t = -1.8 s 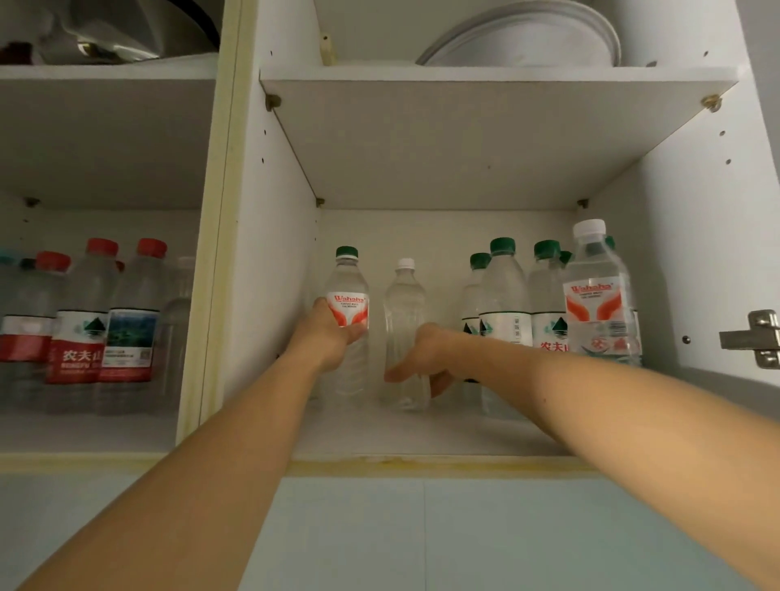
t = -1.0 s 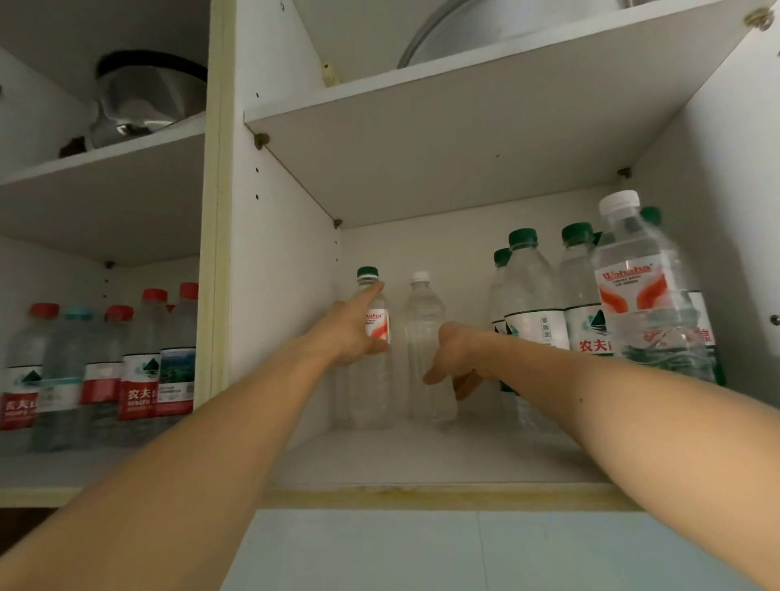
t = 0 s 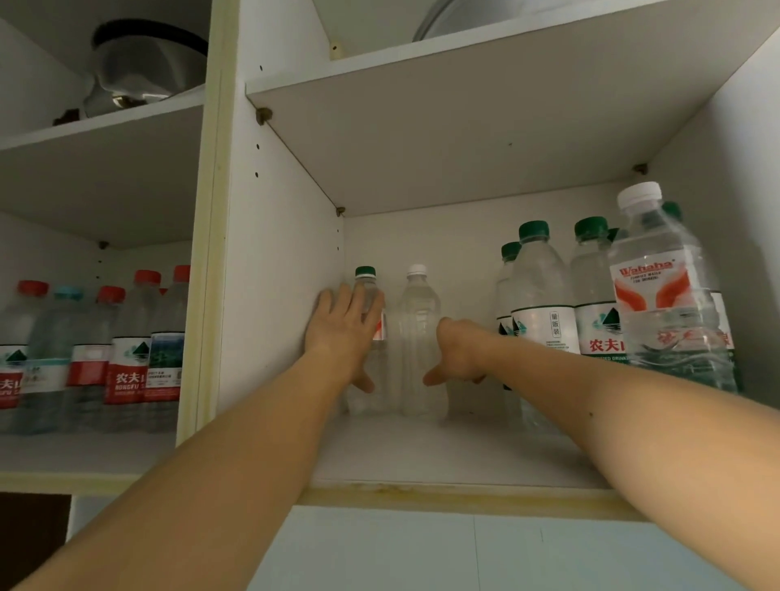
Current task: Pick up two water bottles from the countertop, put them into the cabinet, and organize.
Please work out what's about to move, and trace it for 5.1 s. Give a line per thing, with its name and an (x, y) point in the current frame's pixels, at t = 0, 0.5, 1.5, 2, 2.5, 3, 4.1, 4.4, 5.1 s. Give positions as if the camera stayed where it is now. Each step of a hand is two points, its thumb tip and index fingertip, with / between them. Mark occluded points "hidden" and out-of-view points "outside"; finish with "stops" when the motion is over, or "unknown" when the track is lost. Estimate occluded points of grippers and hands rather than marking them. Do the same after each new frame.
green-capped bottle with red and white label: (368, 344) (362, 344) (352, 336) stops
unlabelled clear bottle with white cap: (420, 342) (412, 345) (396, 333) stops
green-capped bottle with green and white label: (544, 327) (544, 327) (544, 327) (544, 327) (544, 327) (507, 330) (452, 336) (437, 339) (436, 339)
green-capped bottle with green and white label: (506, 323) (506, 323) (506, 323) (506, 323) (506, 323) (506, 323) (520, 332) (499, 334) (482, 336)
white-capped bottle with red and white label: (662, 300) (662, 300) (662, 300) (662, 300) (660, 313) (660, 316) (663, 306) stops
left hand: (373, 384)/(375, 285) (359, 386)/(356, 287) (372, 363)/(356, 286) (458, 296)/(428, 267) (586, 338)/(516, 280) (543, 358)/(472, 255) (477, 358)/(465, 259) (463, 356)/(447, 266) (465, 366)/(448, 276)
right hand: (423, 381)/(444, 351) (415, 379)/(434, 349) (409, 367)/(419, 346) (534, 270)/(525, 237) (619, 335)/(689, 264) (620, 344)/(679, 284) (508, 341)/(539, 310) (488, 345)/(515, 321) (474, 362)/(486, 334)

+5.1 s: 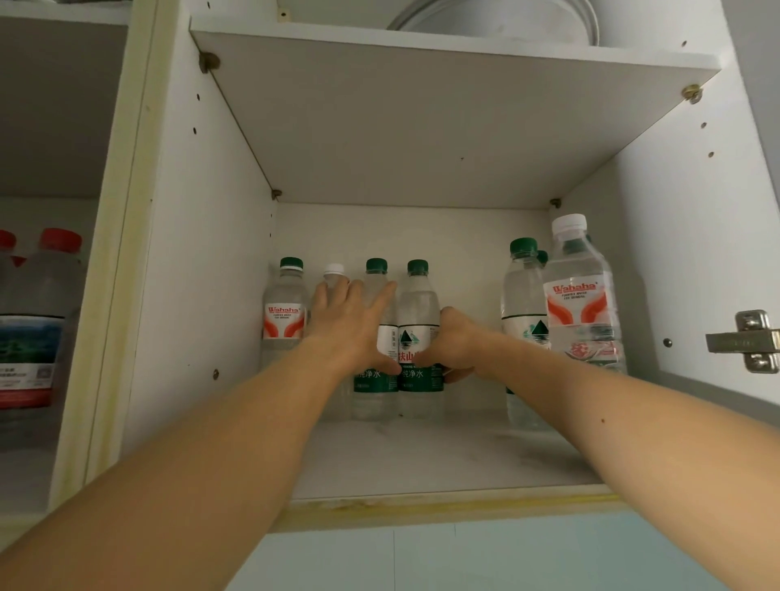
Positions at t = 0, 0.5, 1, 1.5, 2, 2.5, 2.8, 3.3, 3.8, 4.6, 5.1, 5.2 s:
green-capped bottle with green and white label: (526, 334) (526, 334) (526, 334) (526, 334) (526, 334) (536, 334) (519, 334) (422, 335) (338, 337) stops
white-capped bottle with red and white label: (583, 319) (583, 319) (583, 319) (583, 319) (584, 326) (601, 326) (601, 328) (596, 326) (534, 329) (500, 331) (489, 332) (491, 333)
green-capped bottle with green and white label: (621, 323) (621, 323) (621, 323) (621, 323) (621, 323) (621, 323) (621, 323) (621, 323) (621, 323) (621, 323) (595, 334) (597, 334)
left hand: (401, 369)/(390, 277) (385, 376)/(390, 280) (379, 375)/(386, 280) (412, 295)/(417, 263) (528, 296)/(492, 262) (545, 323)/(516, 288) (530, 325)/(502, 289) (440, 321)/(418, 283) (361, 319)/(330, 282) (527, 297)/(481, 236) (520, 359)/(478, 242) (516, 370)/(482, 243)
right hand: (411, 364)/(421, 337) (418, 371)/(431, 337) (414, 368)/(428, 338) (492, 283)/(480, 266) (548, 351)/(597, 295) (572, 351)/(597, 308) (570, 352)/(593, 309) (569, 355)/(579, 312) (511, 354)/(514, 313) (487, 358)/(485, 320) (552, 351)/(604, 310) (552, 360)/(591, 335)

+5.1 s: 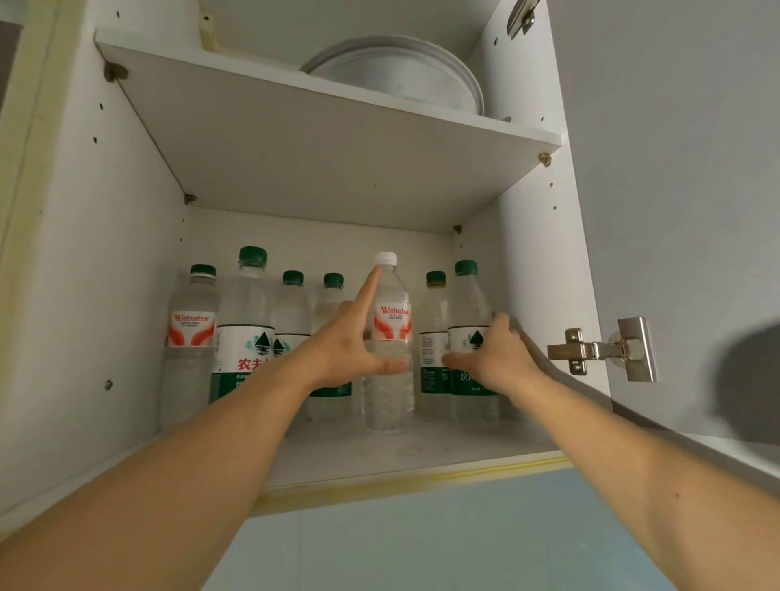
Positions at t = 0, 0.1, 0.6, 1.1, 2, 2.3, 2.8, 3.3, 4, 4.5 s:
green-capped bottle with yellow neck ring: (435, 342) (435, 342) (435, 342) (435, 342) (435, 342) (435, 342) (435, 342) (414, 348) (415, 348) (409, 343)
green-capped bottle with green and white label: (472, 345) (474, 345) (467, 345) (475, 347) (463, 346) (439, 344) (438, 345) (464, 344) (461, 347) (448, 345)
left hand: (411, 366)/(382, 263) (407, 375)/(385, 265) (403, 379)/(377, 272) (394, 375)/(400, 290) (384, 375)/(385, 294) (383, 369)/(380, 296) (387, 365)/(386, 300) (406, 389)/(429, 348) (396, 396)/(423, 360) (395, 385)/(415, 336)
right hand: (441, 359)/(484, 324) (441, 366)/(475, 344) (436, 367)/(448, 351) (436, 365)/(444, 349) (430, 364)/(439, 349) (411, 367)/(422, 355) (415, 372)/(416, 355) (432, 353)/(455, 343) (436, 374)/(463, 346) (438, 385)/(459, 330)

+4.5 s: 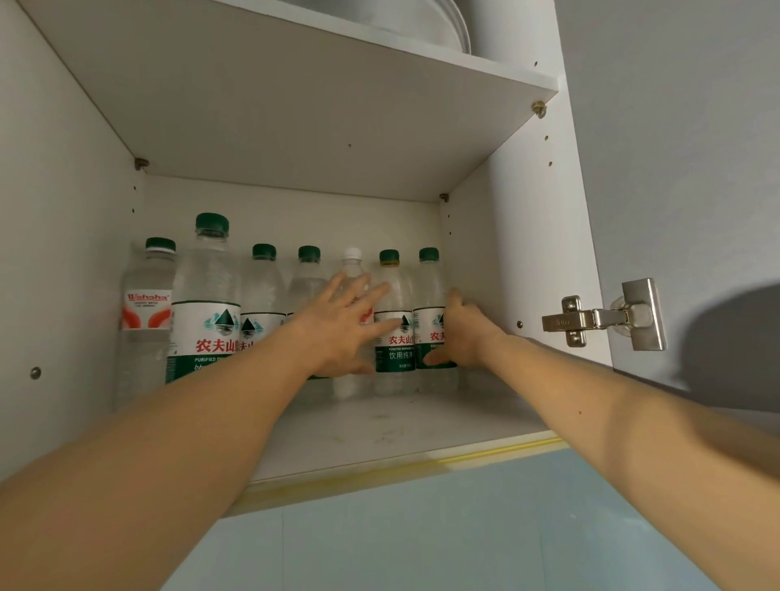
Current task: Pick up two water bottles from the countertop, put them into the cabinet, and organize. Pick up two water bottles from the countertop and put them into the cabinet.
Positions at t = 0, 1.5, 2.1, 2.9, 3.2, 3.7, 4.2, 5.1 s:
green-capped bottle with green and white label: (206, 322) (206, 322) (206, 322) (150, 323) (136, 321) outside stops
left hand: (378, 364)/(400, 313) (374, 317)/(374, 283) (104, 220)/(113, 166) outside/(6, 200) (2, 257)/(19, 221) outside outside unknown
right hand: (425, 363)/(446, 305) (414, 345)/(402, 288) (242, 351)/(267, 309) (144, 363)/(173, 336) (113, 353)/(178, 326) (170, 557)/(166, 569) outside unknown

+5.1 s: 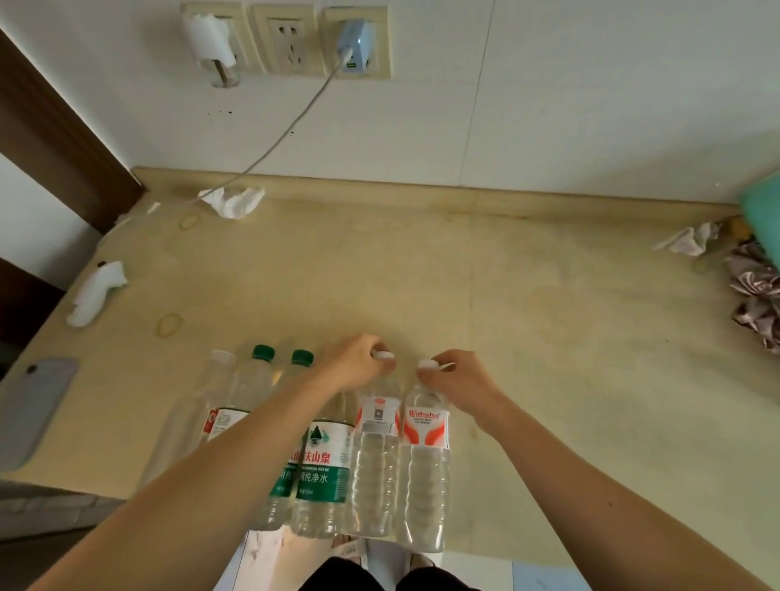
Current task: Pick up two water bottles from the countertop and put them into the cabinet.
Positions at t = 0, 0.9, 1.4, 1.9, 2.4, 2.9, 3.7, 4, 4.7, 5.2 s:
white-capped bottle with red and white label: (377, 448) (390, 340) (397, 341) (407, 325) (407, 322) (381, 285) hidden hidden hidden hidden
white-capped bottle with red and white label: (424, 457) (450, 362) (458, 367) (471, 348) (471, 344) (514, 319) hidden hidden hidden hidden
left hand: (397, 356)/(390, 357) (411, 299)/(416, 269) (420, 303)/(423, 271) (421, 365)/(406, 302) (424, 359)/(412, 316) (413, 330)/(395, 272) unknown
right hand: (418, 370)/(427, 367) (461, 320)/(478, 296) (465, 329)/(485, 298) (443, 385)/(484, 329) (440, 378)/(467, 335) (455, 349)/(501, 306) unknown

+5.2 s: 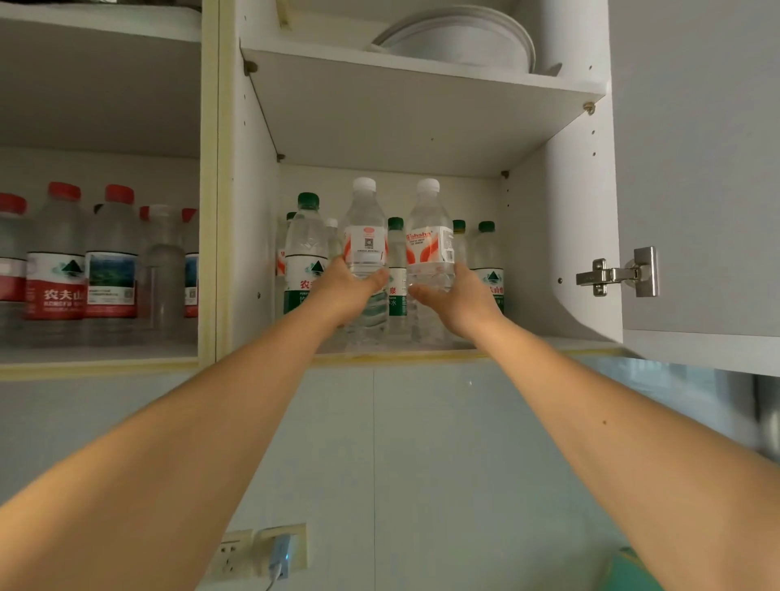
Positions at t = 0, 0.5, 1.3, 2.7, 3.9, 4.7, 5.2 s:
left hand: (389, 266)/(371, 257) (329, 304)/(320, 285) outside outside outside outside outside
right hand: (408, 285)/(429, 269) (396, 368)/(394, 329) outside outside outside outside outside

